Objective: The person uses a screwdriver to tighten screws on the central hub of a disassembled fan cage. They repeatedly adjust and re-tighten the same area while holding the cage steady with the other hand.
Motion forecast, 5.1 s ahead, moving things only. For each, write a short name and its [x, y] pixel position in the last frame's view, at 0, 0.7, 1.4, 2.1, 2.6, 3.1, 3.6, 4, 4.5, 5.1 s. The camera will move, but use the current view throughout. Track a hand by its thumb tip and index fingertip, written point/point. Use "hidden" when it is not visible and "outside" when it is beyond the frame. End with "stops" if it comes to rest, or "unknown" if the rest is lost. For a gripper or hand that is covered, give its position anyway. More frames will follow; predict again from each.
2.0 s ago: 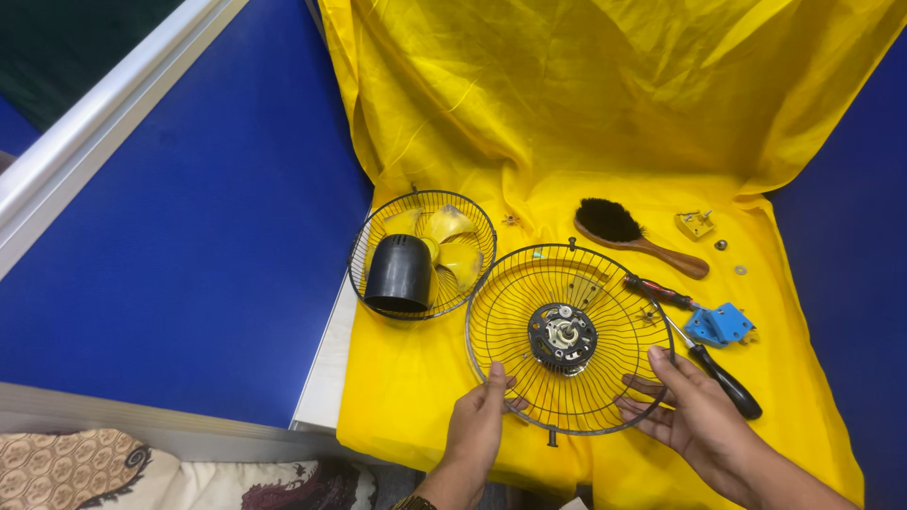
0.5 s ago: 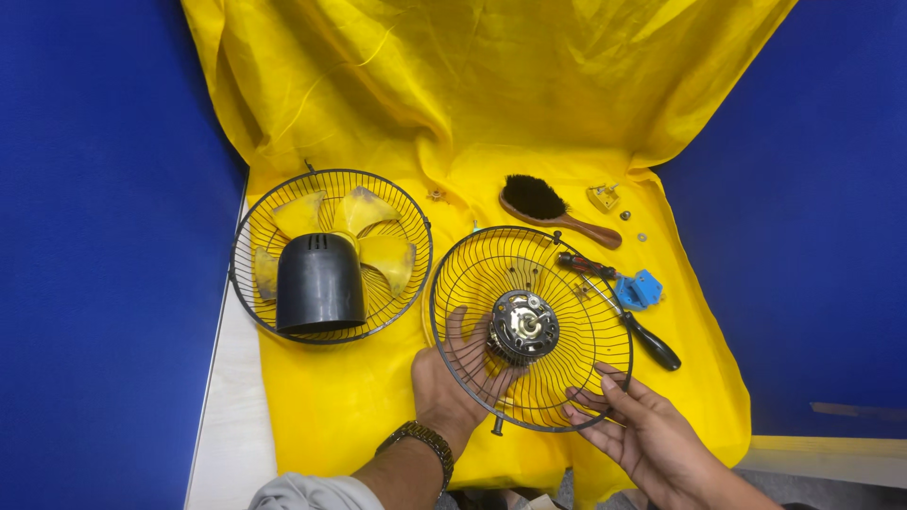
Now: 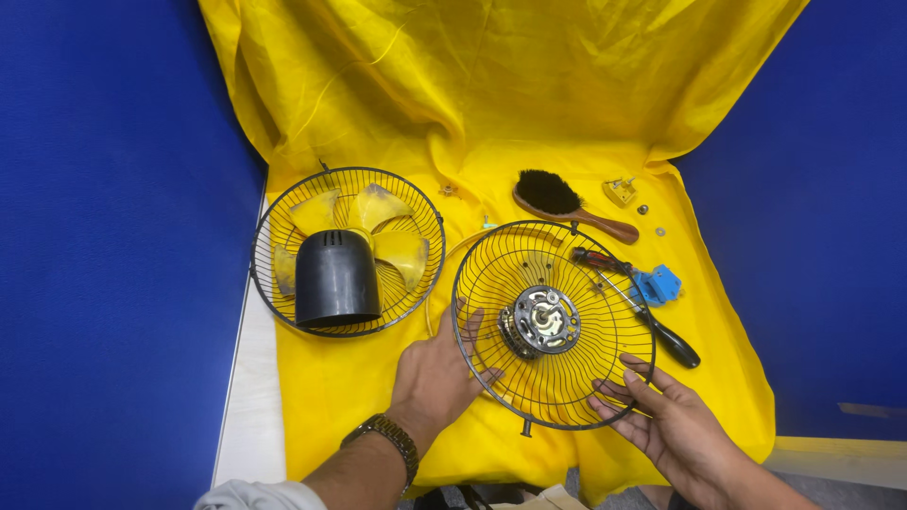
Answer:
small metal screw: hidden hidden hidden hidden hidden hidden hidden hidden [572, 352] [552, 357]
left hand: [501, 367]/[480, 316] [439, 357]/[454, 363] [451, 341]/[456, 358] [437, 340]/[440, 353] [390, 280]/[409, 290] [518, 309]/[541, 323] [553, 310]/[586, 335] [534, 323]/[564, 329] [577, 365]/[570, 352] [554, 355]/[547, 358]
right hand: [634, 370]/[619, 363] [638, 365]/[618, 355] [623, 377]/[609, 363] [636, 363]/[613, 368] [696, 350]/[673, 350] [609, 354]/[606, 326] [567, 384]/[560, 362] [569, 378]/[556, 358] [582, 348]/[574, 329] [563, 369]/[555, 347]

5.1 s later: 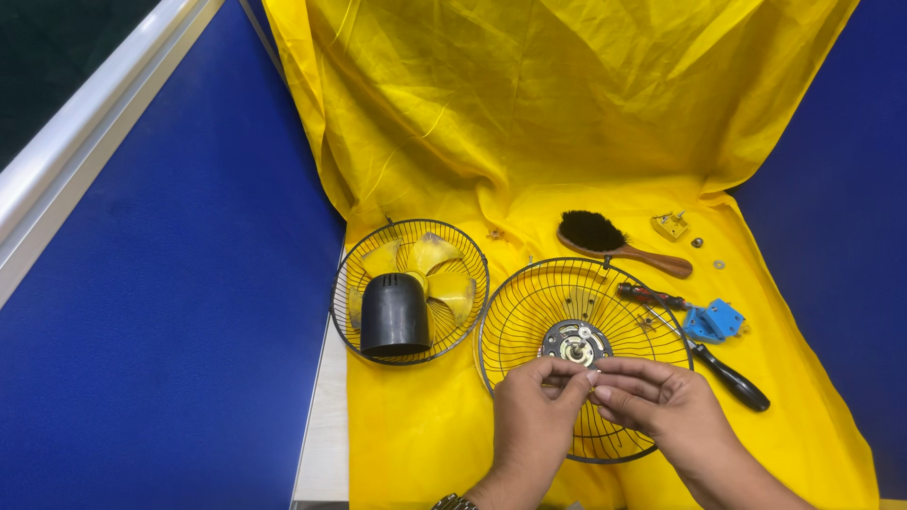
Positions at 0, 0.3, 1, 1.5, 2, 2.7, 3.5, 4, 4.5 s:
small metal screw: [594, 377] [589, 381] [627, 356] [577, 370] [575, 373] [572, 374] hidden hidden hidden
left hand: [591, 373]/[586, 377] [589, 373]/[585, 379] [527, 352]/[473, 318] [537, 393]/[490, 355] [534, 400]/[496, 361] [530, 395]/[493, 358] [506, 369]/[486, 369] [441, 369]/[450, 382] [488, 347]/[468, 351]
right hand: [607, 389]/[600, 368] [598, 392]/[590, 379] [627, 358]/[639, 355] [579, 377]/[590, 374] [574, 380]/[584, 375] [583, 392]/[582, 377] [758, 401]/[783, 382] [715, 401]/[736, 369] [719, 371]/[717, 349]

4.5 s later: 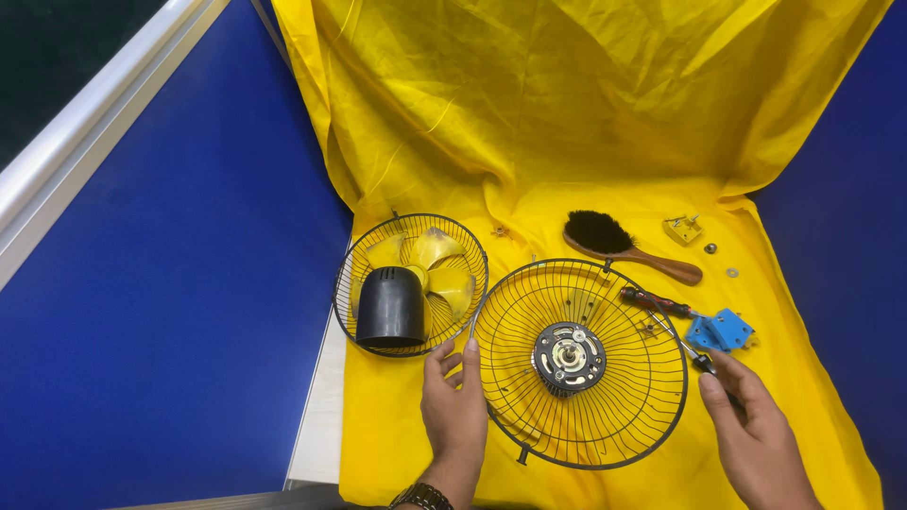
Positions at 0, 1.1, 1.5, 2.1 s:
left hand: [470, 342]/[453, 344] [519, 286]/[493, 266] [517, 300]/[491, 272] [505, 358]/[493, 355]
right hand: [708, 381]/[712, 358] [708, 428]/[723, 401] [678, 432]/[681, 424] [684, 385]/[687, 371]

